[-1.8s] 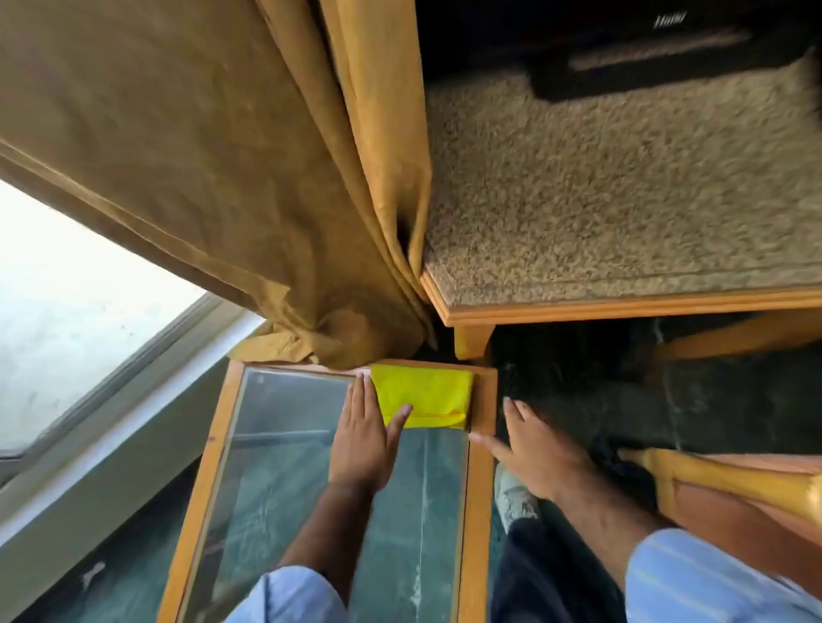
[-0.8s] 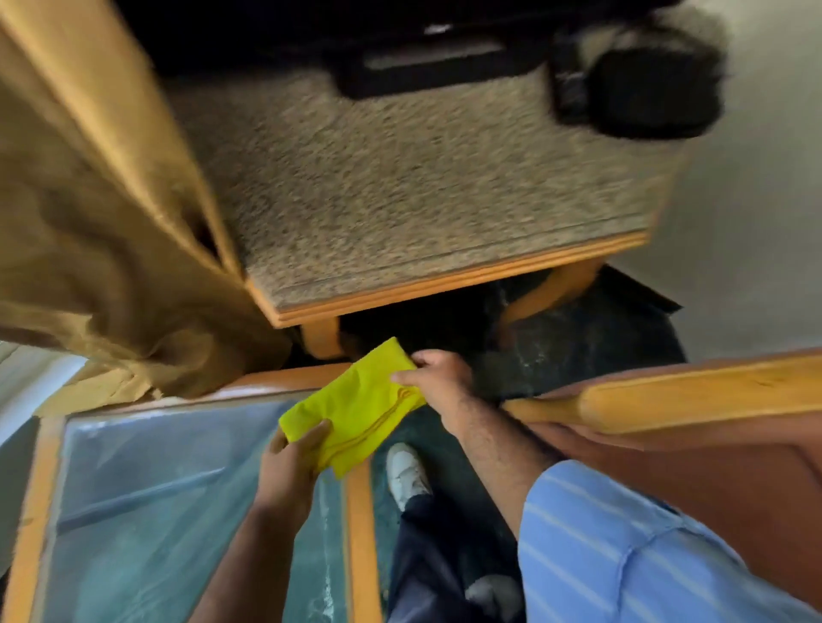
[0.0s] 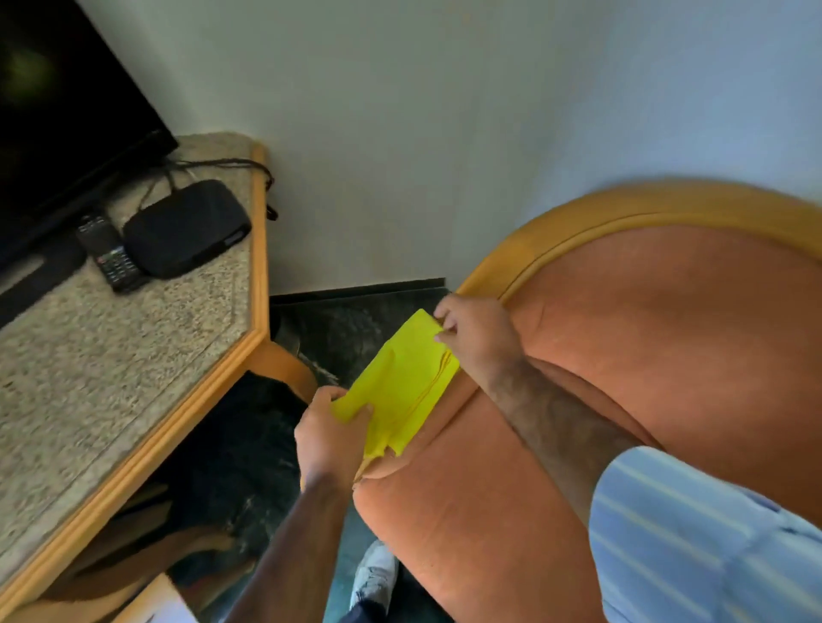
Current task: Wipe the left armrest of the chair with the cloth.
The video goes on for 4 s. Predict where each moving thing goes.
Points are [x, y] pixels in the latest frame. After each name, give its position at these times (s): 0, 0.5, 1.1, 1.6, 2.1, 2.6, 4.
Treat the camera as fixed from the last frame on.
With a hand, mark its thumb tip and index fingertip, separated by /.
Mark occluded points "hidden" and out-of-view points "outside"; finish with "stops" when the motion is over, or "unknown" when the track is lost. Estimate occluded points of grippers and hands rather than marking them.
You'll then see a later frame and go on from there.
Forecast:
yellow cloth: [398, 383] [400, 374] [397, 375] [401, 375] [378, 398] [405, 385] [399, 387]
left hand: [367, 406]/[352, 396] [435, 393]/[428, 346] [434, 394]/[423, 351] [449, 380]/[436, 334] [433, 401]/[422, 358] [402, 429]/[397, 387] [412, 419]/[400, 383]
right hand: [438, 341]/[438, 323] [448, 289]/[460, 250] [449, 287]/[456, 253] [451, 286]/[456, 251] stops

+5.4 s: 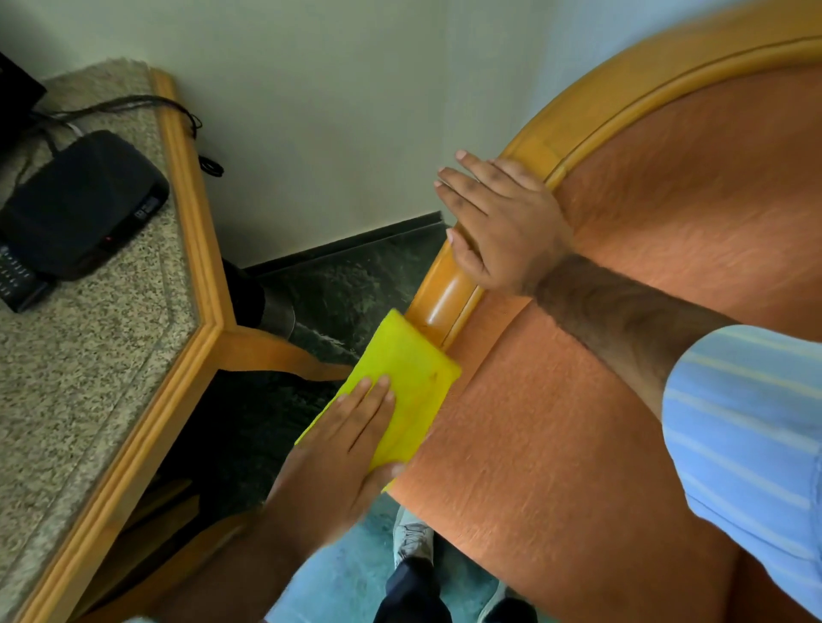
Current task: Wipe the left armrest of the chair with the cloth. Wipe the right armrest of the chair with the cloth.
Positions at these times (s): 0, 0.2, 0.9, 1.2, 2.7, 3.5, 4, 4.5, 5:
yellow cloth: [385, 396] [422, 323] [421, 334] [547, 370] outside outside outside outside outside
left hand: [403, 453]/[386, 390] [449, 376]/[422, 322] unknown
right hand: [453, 222]/[447, 173] [452, 222]/[448, 175] [413, 293]/[456, 304] [598, 309]/[636, 310] outside outside outside outside outside

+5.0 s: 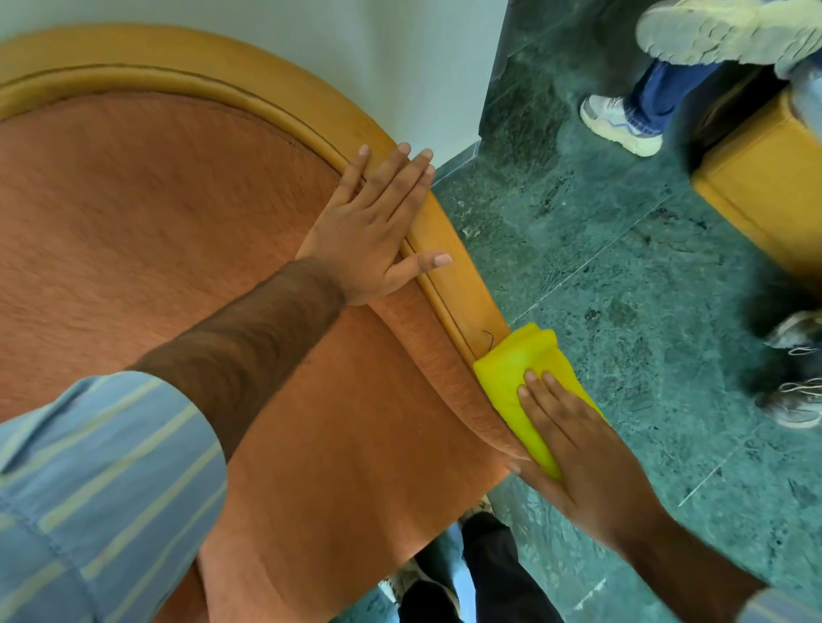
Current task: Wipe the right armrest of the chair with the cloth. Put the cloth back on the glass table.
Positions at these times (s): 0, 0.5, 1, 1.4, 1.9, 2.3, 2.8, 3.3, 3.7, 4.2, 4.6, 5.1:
yellow cloth: [539, 398] [530, 388] [508, 356] [534, 385] [468, 273] [555, 418] [488, 311] [493, 332] [484, 308] [40, 484] outside outside
left hand: [445, 250]/[423, 160] [446, 247]/[425, 160] [445, 244]/[425, 158] [449, 245]/[423, 159] [451, 239]/[427, 158] [447, 242]/[426, 160] [452, 242]/[423, 162] [457, 278]/[411, 281] [415, 290]/[393, 290] outside outside outside
right hand: [511, 460]/[522, 390] [491, 445]/[504, 380] [473, 411]/[489, 350] [490, 427]/[503, 370] [436, 340]/[458, 274] [516, 469]/[525, 407] [450, 357]/[468, 300] [527, 355]/[538, 338] [519, 325]/[527, 304] [112, 438]/[123, 394] outside outside

